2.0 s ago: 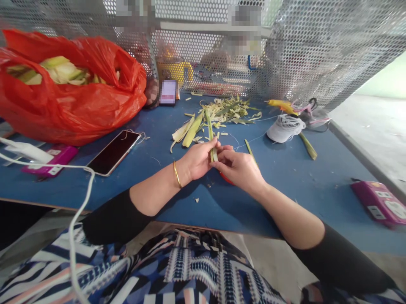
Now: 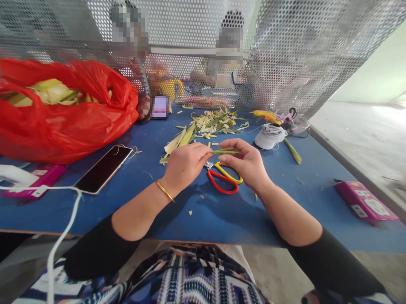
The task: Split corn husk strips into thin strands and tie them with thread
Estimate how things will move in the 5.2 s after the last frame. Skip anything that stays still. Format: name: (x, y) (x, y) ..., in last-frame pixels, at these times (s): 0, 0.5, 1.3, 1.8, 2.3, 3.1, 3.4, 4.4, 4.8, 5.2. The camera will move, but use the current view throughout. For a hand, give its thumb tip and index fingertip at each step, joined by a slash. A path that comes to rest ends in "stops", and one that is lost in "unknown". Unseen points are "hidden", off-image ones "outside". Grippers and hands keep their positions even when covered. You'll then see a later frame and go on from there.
bundle of green corn husk strips: (214, 152) (212, 156) (196, 166) (196, 150) (202, 152) (204, 167) (205, 167) (194, 148) (187, 144) (188, 146)
single thin green husk strip: (256, 197) (251, 184) (246, 172) (224, 159) (223, 158) (213, 182) (214, 182) hidden hidden hidden
left hand: (211, 155)/(214, 160) (215, 159)/(217, 160) (209, 149)/(208, 154) (207, 145)/(210, 151) (209, 151)/(209, 160) (217, 147)/(221, 153) (216, 148)/(221, 151) (195, 128)/(200, 125) (185, 125)/(190, 122) (186, 128)/(192, 124)
right hand: (215, 157)/(220, 148) (216, 155)/(219, 158) (244, 168)/(246, 169) (231, 161)/(229, 162) (217, 160)/(215, 157) (205, 161)/(213, 172) (205, 161)/(215, 173) (222, 121)/(231, 118) (189, 160)/(203, 170) (193, 166)/(198, 172)

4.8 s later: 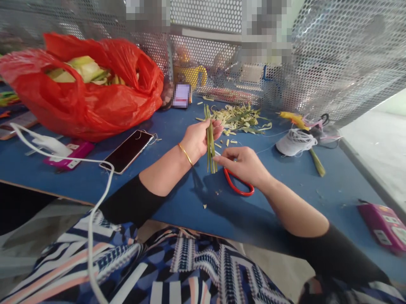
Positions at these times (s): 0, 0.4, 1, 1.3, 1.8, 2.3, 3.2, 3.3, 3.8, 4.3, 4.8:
bundle of green corn husk strips: (210, 140) (210, 142) (210, 142) (219, 146) (224, 149) (212, 155) (219, 162) (218, 163) (212, 164) (201, 154) (200, 152)
scissors with red and yellow handles: (232, 178) (232, 178) (232, 178) (232, 178) (232, 178) (232, 178) (232, 178) (232, 178) (232, 178) (239, 171) (283, 179)
thin white thread: hidden hidden hidden hidden hidden (249, 153) (249, 146) (240, 151) (243, 144) (250, 152) (250, 152)
left hand: (210, 120)/(216, 117) (210, 123)/(216, 120) (215, 125)/(219, 127) (237, 138)/(236, 145) (236, 147)/(236, 157) (226, 137)/(229, 143) (235, 145)/(237, 149) (234, 147)/(236, 149) (229, 150)/(229, 151) (217, 135)/(219, 139) (214, 134)/(216, 137)
right hand: (212, 158)/(223, 169) (213, 163)/(217, 170) (214, 160)/(220, 168) (237, 134)/(236, 137) (239, 137)/(238, 142) (251, 157)/(250, 156) (246, 152)/(242, 150) (238, 156)/(233, 154) (240, 150)/(235, 145) (244, 182)/(235, 165) (272, 182)/(265, 175)

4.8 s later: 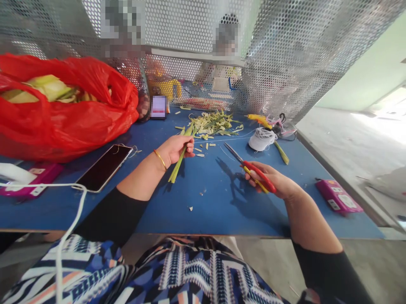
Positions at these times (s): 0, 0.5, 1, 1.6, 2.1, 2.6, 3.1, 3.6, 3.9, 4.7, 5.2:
bundle of green corn husk strips: (181, 157) (181, 159) (178, 154) (184, 156) (181, 158) (189, 163) (192, 162) (191, 160) (193, 156) (202, 155) (191, 153)
scissors with red and yellow handles: (250, 168) (244, 161) (238, 178) (240, 174) stops
thin white thread: (222, 149) (222, 149) (222, 149) (224, 152) (226, 108) (210, 144) (214, 143) (216, 144) (217, 143) (220, 148) (214, 148)
left hand: (192, 138)/(193, 141) (194, 139)/(195, 141) (191, 134)/(190, 138) (198, 135)/(198, 140) (198, 136)/(198, 141) (210, 143)/(208, 149) (209, 144)/(209, 150) (206, 143)/(210, 150) (211, 146)/(212, 153) (214, 153)/(212, 162) (208, 158)/(203, 165)
right hand: (244, 173)/(241, 169) (231, 156)/(235, 161) (242, 183)/(236, 171) (224, 154)/(224, 155) (226, 109)/(226, 114) (204, 152)/(205, 151) (209, 145)/(212, 149) (210, 146)/(219, 151) (217, 145)/(222, 150) (217, 147)/(223, 151) (215, 148)/(215, 154)

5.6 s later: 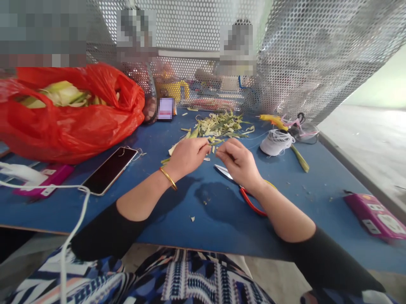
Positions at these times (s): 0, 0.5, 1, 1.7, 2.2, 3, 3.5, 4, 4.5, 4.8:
bundle of green corn husk strips: (192, 150) (194, 154) (205, 158) (198, 155) (206, 155) (207, 160) (198, 157) (201, 165) (201, 179) (204, 178)
thin white thread: (213, 149) (209, 155) (221, 155) (212, 154) (219, 151) (222, 157) (214, 153) (215, 158) (221, 162) (221, 162)
left hand: (206, 146)/(206, 155) (206, 148)/(205, 159) (219, 155)/(218, 164) (210, 147)/(211, 156) (218, 147)/(219, 155) (219, 158)/(220, 166) (210, 149)/(212, 155) (212, 160)/(213, 165) (217, 165)/(210, 162) (217, 166)/(216, 165)
right hand: (215, 152)/(218, 161) (210, 164)/(210, 173) (224, 146)/(229, 148) (215, 155)/(216, 164) (216, 152)/(221, 155) (223, 147)/(230, 152) (217, 152)/(222, 154) (219, 157)/(220, 163) (225, 157)/(225, 163) (225, 158)/(225, 162)

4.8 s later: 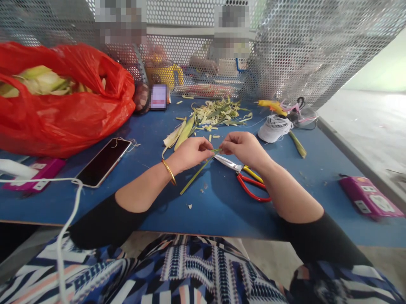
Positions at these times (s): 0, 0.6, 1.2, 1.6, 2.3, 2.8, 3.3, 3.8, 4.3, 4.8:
bundle of green corn husk strips: (200, 167) (199, 161) (196, 158) (196, 175) (196, 191) (197, 193) (199, 188) (198, 187) (199, 186) (193, 178)
thin white thread: (218, 150) (219, 153) (222, 151) (222, 154) (216, 156) (215, 157) (214, 159) (216, 158) (215, 157) (213, 153)
left hand: (214, 155)/(213, 154) (206, 163)/(217, 149) (221, 156)/(221, 159) (222, 158)/(219, 160) (215, 157)/(213, 161) (214, 162)/(217, 164) (213, 156)/(214, 158) (216, 156)/(214, 156) (214, 160)/(213, 158) (208, 153)/(211, 156)
right hand: (222, 146)/(222, 150) (222, 151)/(222, 154) (219, 155)/(221, 155) (219, 152)/(223, 154) (218, 158)/(220, 161) (213, 153)/(218, 159) (212, 163)/(213, 162) (215, 160)/(218, 162) (219, 155)/(208, 149) (217, 158)/(209, 153)

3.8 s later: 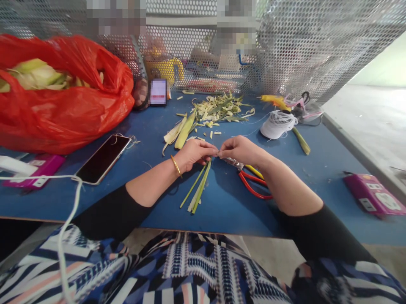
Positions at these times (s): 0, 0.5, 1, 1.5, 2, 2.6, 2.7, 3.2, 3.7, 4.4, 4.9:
bundle of green corn husk strips: (200, 184) (200, 184) (194, 175) (195, 174) (195, 172) (193, 170) (193, 170) (193, 170) (192, 172) (193, 174) (193, 176)
thin white thread: (218, 155) (217, 154) (215, 150) (214, 149) (214, 147) (214, 146) (214, 145) (207, 148) (210, 148) stops
left hand: (218, 153)/(216, 152) (216, 157)/(215, 154) (209, 149)/(212, 153) (210, 145)/(211, 150) (209, 145)/(210, 149) (205, 144)/(206, 147) (201, 144)/(202, 147) (200, 143)/(201, 145) (206, 144)/(206, 144) (210, 146)/(208, 145) (212, 153)/(214, 153)
right hand: (217, 157)/(220, 159) (221, 151)/(210, 145) (219, 154)/(210, 150) (215, 153)/(211, 152) (215, 151)/(211, 150) (225, 148)/(221, 150) (225, 152)/(223, 154) (209, 151)/(213, 151) (213, 152)/(214, 153) (214, 149)/(217, 150) (212, 147)/(214, 148)

